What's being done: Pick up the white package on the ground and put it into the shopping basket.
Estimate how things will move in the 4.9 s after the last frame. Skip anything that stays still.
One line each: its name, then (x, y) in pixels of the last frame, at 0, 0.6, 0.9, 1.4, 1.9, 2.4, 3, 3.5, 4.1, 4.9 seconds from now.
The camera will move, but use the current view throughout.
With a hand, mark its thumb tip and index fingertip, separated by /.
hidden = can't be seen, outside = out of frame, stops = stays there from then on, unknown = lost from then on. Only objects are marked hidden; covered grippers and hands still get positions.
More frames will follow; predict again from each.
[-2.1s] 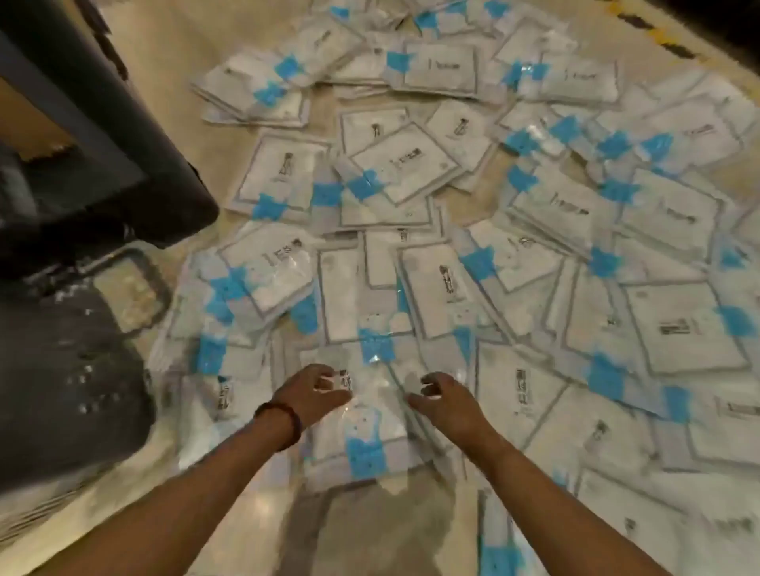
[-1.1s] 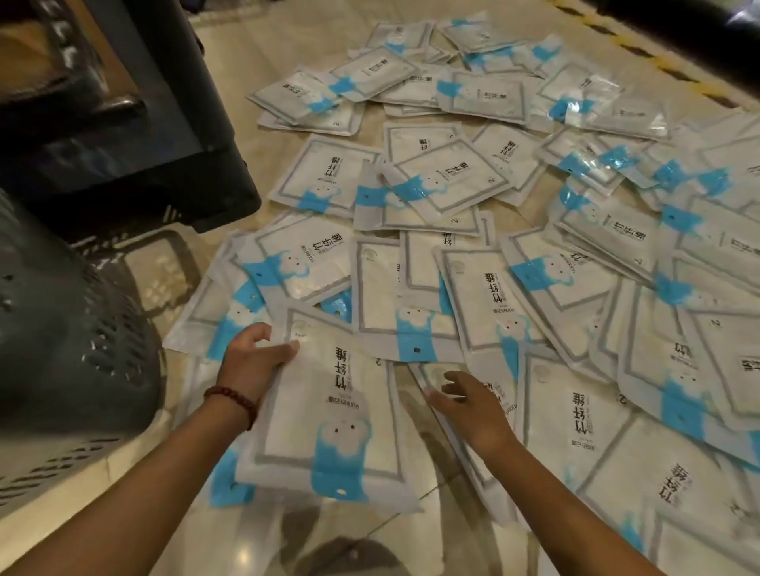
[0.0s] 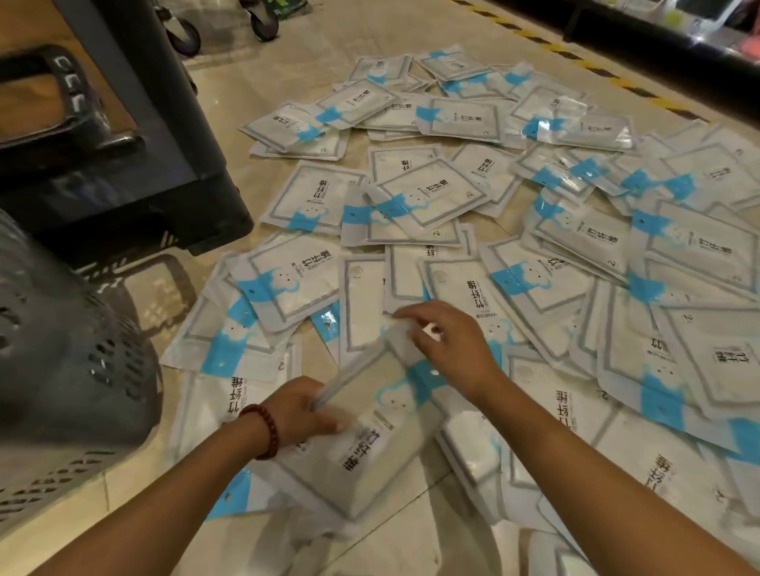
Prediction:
white package with blue label: (362, 428) (236, 402) (246, 386) (279, 408) (281, 397) hidden hidden hidden hidden hidden
white package with blue label: (368, 303) (374, 314) (375, 340) (428, 399) (430, 392) (320, 398) (320, 401) (285, 369) (288, 414) hidden
white package with blue label: (473, 303) (473, 303) (473, 303) (473, 303) (473, 303) (473, 303) (473, 303) (399, 367) (421, 447) (346, 410)
left hand: (345, 428)/(326, 426) (221, 420)/(212, 412) (224, 407)/(216, 397) (259, 420)/(253, 410) (263, 415)/(256, 402) (274, 383)/(280, 386) (301, 395)/(289, 379) (257, 380)/(255, 359) (273, 416)/(263, 398) (283, 378)/(293, 388)
right hand: (410, 329)/(396, 316) (372, 356)/(372, 362) (404, 394)/(399, 390) (464, 328)/(472, 306) (468, 413)/(481, 410) (375, 399)/(381, 381) (462, 375)/(468, 388) (464, 393)/(454, 373) (444, 440)/(478, 432) (390, 383)/(397, 363)

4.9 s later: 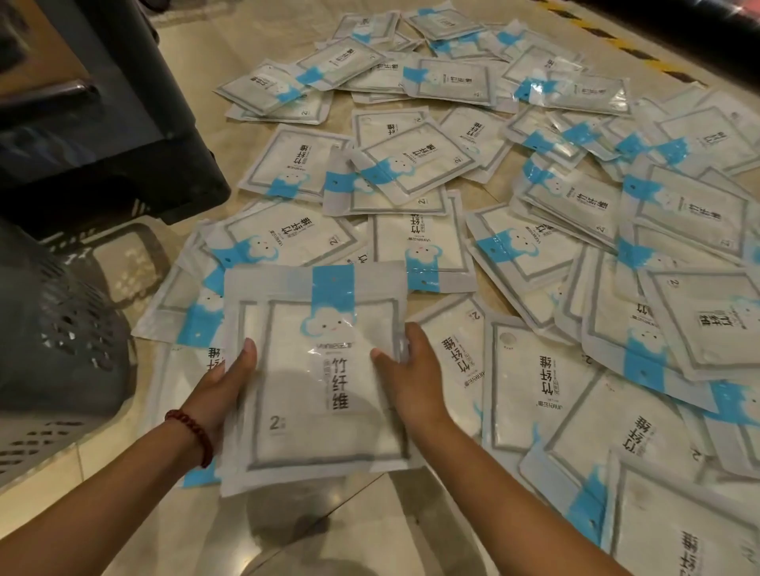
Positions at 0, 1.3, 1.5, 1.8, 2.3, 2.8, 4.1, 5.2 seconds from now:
white package with blue label: (327, 374) (246, 397) (262, 396) (282, 377) (319, 206) hidden outside outside
white package with blue label: (451, 356) (404, 338) (408, 342) (411, 341) (479, 156) outside outside outside
left hand: (260, 342)/(273, 354) (209, 394)/(219, 380) (233, 388)/(240, 375) (251, 373)/(252, 357) (290, 230)/(285, 220) outside outside outside
right hand: (373, 347)/(380, 327) (453, 343)/(454, 311) (436, 367)/(477, 363) (432, 384)/(440, 378) (502, 227)/(503, 217) outside outside outside

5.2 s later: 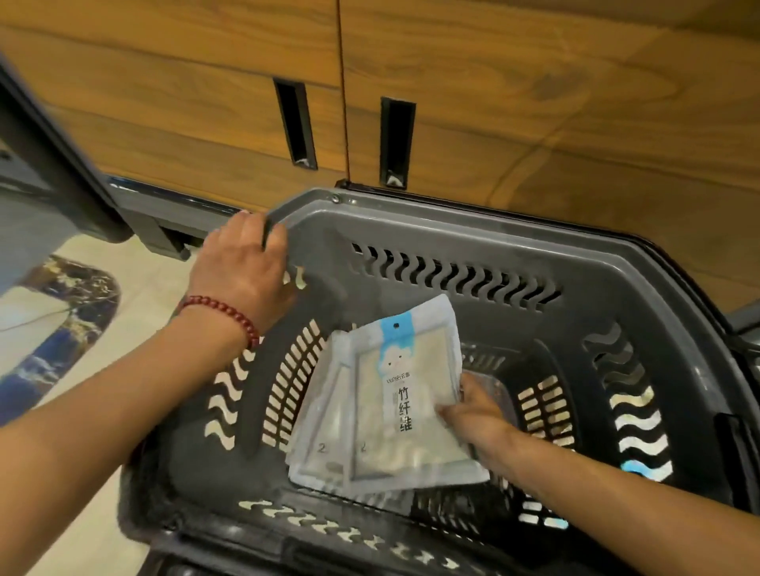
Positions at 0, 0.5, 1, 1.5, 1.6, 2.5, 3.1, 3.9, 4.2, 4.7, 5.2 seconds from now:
white package with blue label: (406, 398) (380, 406) (358, 412) (371, 387) (371, 387) (371, 387) (371, 387) hidden hidden hidden hidden
white package with blue label: (688, 503) (688, 503) (688, 503) (688, 503) (688, 503) (688, 503) (688, 503) (688, 503) (684, 506) outside outside

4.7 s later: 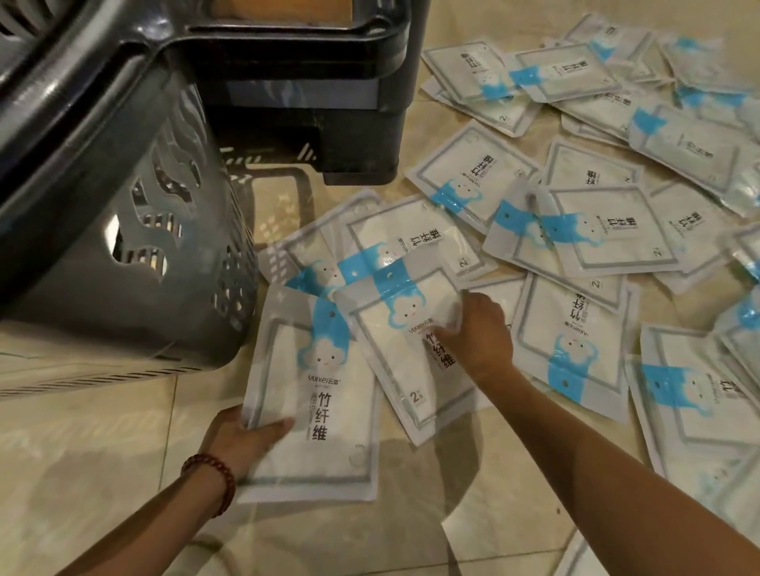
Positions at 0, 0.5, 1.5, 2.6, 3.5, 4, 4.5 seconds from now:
white package with blue label: (416, 344) (413, 368) (329, 398) (329, 387) (336, 380) (332, 384) (343, 382)
white package with blue label: (499, 303) (499, 303) (482, 382) (468, 360) hidden hidden hidden
white package with blue label: (410, 238) (410, 238) (410, 238) (410, 238) (410, 238) (450, 350) (451, 377)
left hand: (297, 418)/(282, 418) (302, 409)/(291, 412) (315, 410)/(302, 401) (316, 394)/(304, 390) (321, 387)/(305, 375) (317, 392)/(300, 379) (328, 403)/(309, 375)
right hand: (428, 327)/(458, 301) (447, 359)/(449, 350) (428, 399)/(432, 373) (481, 317)/(492, 324) (429, 302)/(429, 264) (439, 374)/(433, 375) (470, 359)/(481, 349)

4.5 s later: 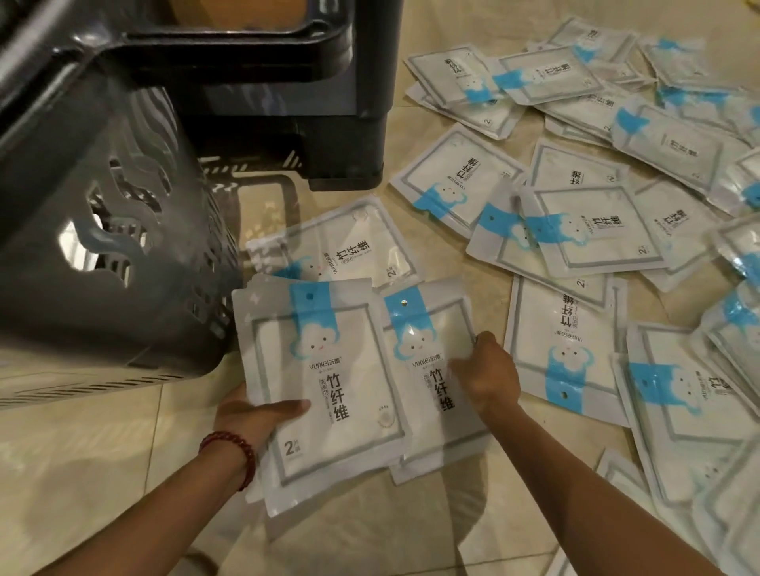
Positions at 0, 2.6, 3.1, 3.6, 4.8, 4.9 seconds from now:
white package with blue label: (327, 386) outside outside hidden hidden hidden
white package with blue label: (433, 378) outside outside outside outside outside
dark gray shopping basket: (107, 214) (107, 214) (107, 214) (107, 214) outside outside
left hand: (313, 407)/(294, 380) outside outside outside unknown
right hand: (457, 360)/(469, 350) outside outside outside/(25, 301) outside outside

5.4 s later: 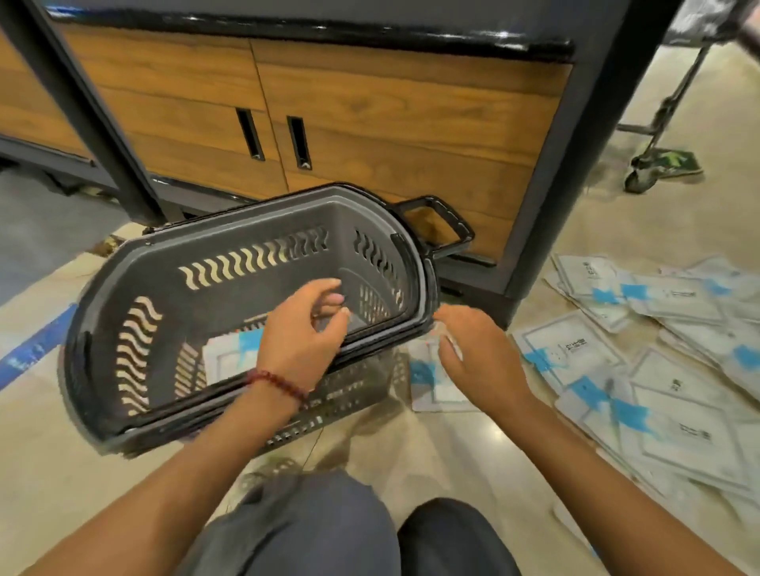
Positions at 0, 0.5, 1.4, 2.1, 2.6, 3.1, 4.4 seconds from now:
white package with blue label: (437, 374) (437, 374) (491, 397) (544, 417) (564, 444) (539, 454) hidden
white package with blue label: hidden (630, 506) (630, 506) (630, 506) (609, 512) (566, 521) (560, 516)
left hand: (345, 310)/(343, 282) (432, 414)/(430, 400) (435, 432)/(434, 425) (499, 446)/(493, 432) (510, 440)/(509, 427) (491, 442)/(493, 430) (552, 494)/(546, 478)
right hand: (438, 331)/(430, 316) (503, 427)/(504, 413) (491, 445)/(527, 441) (527, 456)/(534, 452) (568, 524)/(563, 509) (582, 478)/(579, 447) outside

